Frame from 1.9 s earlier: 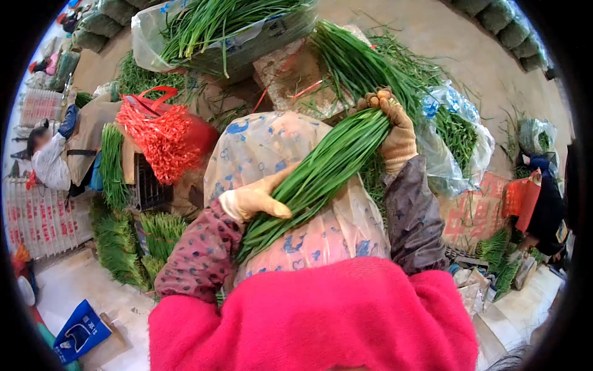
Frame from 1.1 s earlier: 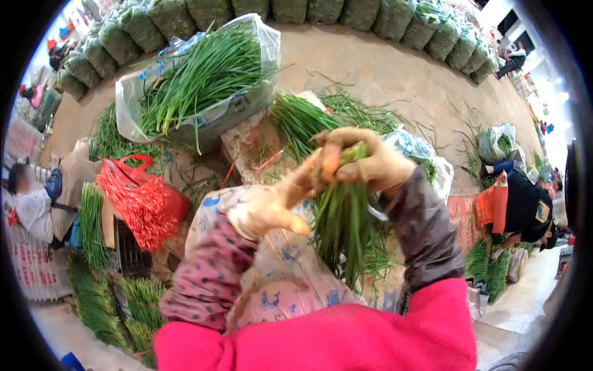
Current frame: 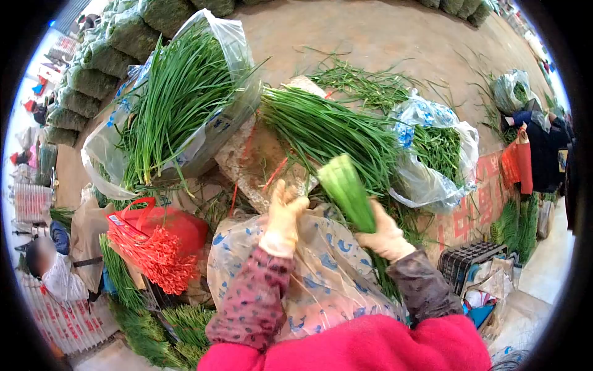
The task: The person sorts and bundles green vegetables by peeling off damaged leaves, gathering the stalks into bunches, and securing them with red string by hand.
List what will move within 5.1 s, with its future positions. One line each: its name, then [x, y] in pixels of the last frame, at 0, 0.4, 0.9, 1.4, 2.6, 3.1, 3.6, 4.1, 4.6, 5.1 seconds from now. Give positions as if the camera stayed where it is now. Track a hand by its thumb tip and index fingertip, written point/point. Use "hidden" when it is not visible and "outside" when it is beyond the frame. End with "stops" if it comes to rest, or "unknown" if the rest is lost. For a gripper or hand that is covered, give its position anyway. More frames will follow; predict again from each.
small handful of green chives: [361, 211] [385, 199] [371, 202] [341, 160] [292, 132] hidden hidden hidden hidden hidden
large bunch of green chives: [329, 132] [329, 132] [329, 132] [329, 132] [317, 134] [317, 131] [309, 125] [314, 128] [304, 130] [302, 133]
red tying string: [276, 173] [276, 173] [276, 173] [276, 173] hidden [328, 99] [314, 98] [306, 95] [299, 92] [298, 91]
left hand: [303, 199]/[283, 180] [282, 155]/[269, 137] [288, 163]/[291, 158] [313, 193]/[318, 181] [299, 147]/[293, 149] [296, 144]/[298, 143] [295, 128]/[302, 133] [295, 126]/[301, 135] [294, 144]/[301, 146] [282, 171]/[293, 167]
right hand: [359, 235]/[366, 198] [378, 221]/[389, 188] [367, 226]/[380, 194] [355, 187]/[356, 143] [287, 87]/[295, 86] [325, 95]/[328, 94] [315, 100]/[318, 99] [271, 93]/[272, 93] [299, 96]/[301, 92] [296, 93]/[299, 92]

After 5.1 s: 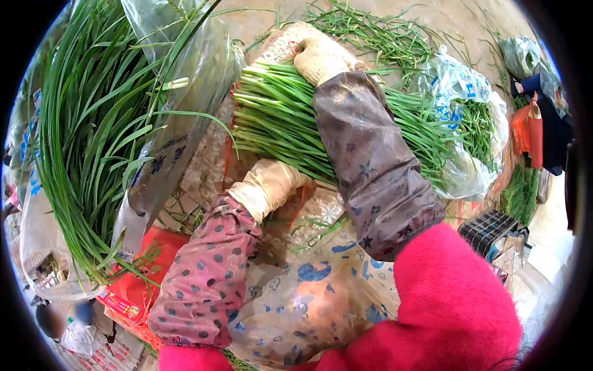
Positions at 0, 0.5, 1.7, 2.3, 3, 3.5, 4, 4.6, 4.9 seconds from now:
large bunch of green chives: [315, 121] [311, 120] [319, 138] [383, 159] [383, 156] [383, 155] [384, 157] [379, 154] [399, 153]
red tying string: [296, 48] [287, 190] [327, 128] [314, 149] [309, 152] [307, 149] [312, 156] [317, 169] hidden
left hand: [291, 191]/[308, 182] [276, 182]/[286, 176] [319, 190]/[323, 182] [326, 173]/[327, 192] [318, 160]/[321, 183] [314, 153]/[318, 172] [330, 175]/[330, 174] [283, 273]/[295, 251] [321, 196]/[334, 126]
right hand: [297, 53]/[299, 50] [301, 53]/[300, 48] [318, 93]/[325, 88] [318, 150]/[319, 144] [323, 152]/[312, 143] [315, 145]/[304, 139] [314, 144]/[306, 135] [316, 132]/[309, 129] [319, 129]/[313, 127]

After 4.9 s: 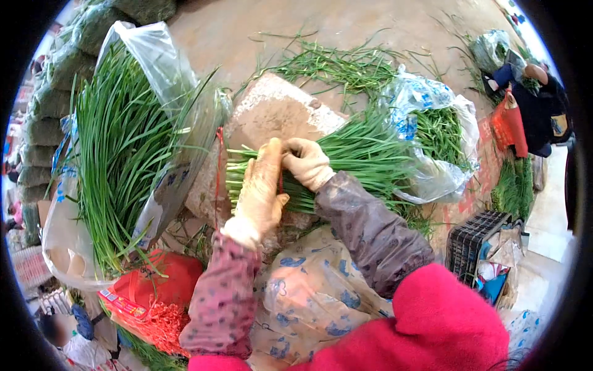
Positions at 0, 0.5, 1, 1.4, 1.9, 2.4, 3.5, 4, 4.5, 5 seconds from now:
large bunch of green chives: [338, 162] [342, 163] [332, 150] [323, 155] [318, 157] [316, 158] [305, 162] [298, 160] [287, 137] [304, 141]
red tying string: hidden hidden hidden [276, 183] [276, 183] [276, 183] [276, 183] [250, 213] [236, 225] [263, 187]
left hand: [282, 200]/[279, 148] [274, 176]/[273, 163] [278, 158]/[271, 144] [271, 154]/[265, 147] [270, 159]/[266, 149] [264, 162]/[268, 154] [271, 165]/[271, 155] [247, 180]/[246, 170] [241, 181]/[243, 176] [264, 161]/[261, 154]
right hand: [278, 153]/[276, 153] [267, 147]/[270, 144] [256, 148]/[254, 125] [362, 174]/[358, 155] [360, 156]/[361, 149] [285, 198]/[285, 219] [353, 173]/[326, 123] [361, 110]/[329, 102] [275, 116]/[254, 111] [283, 187]/[280, 174]

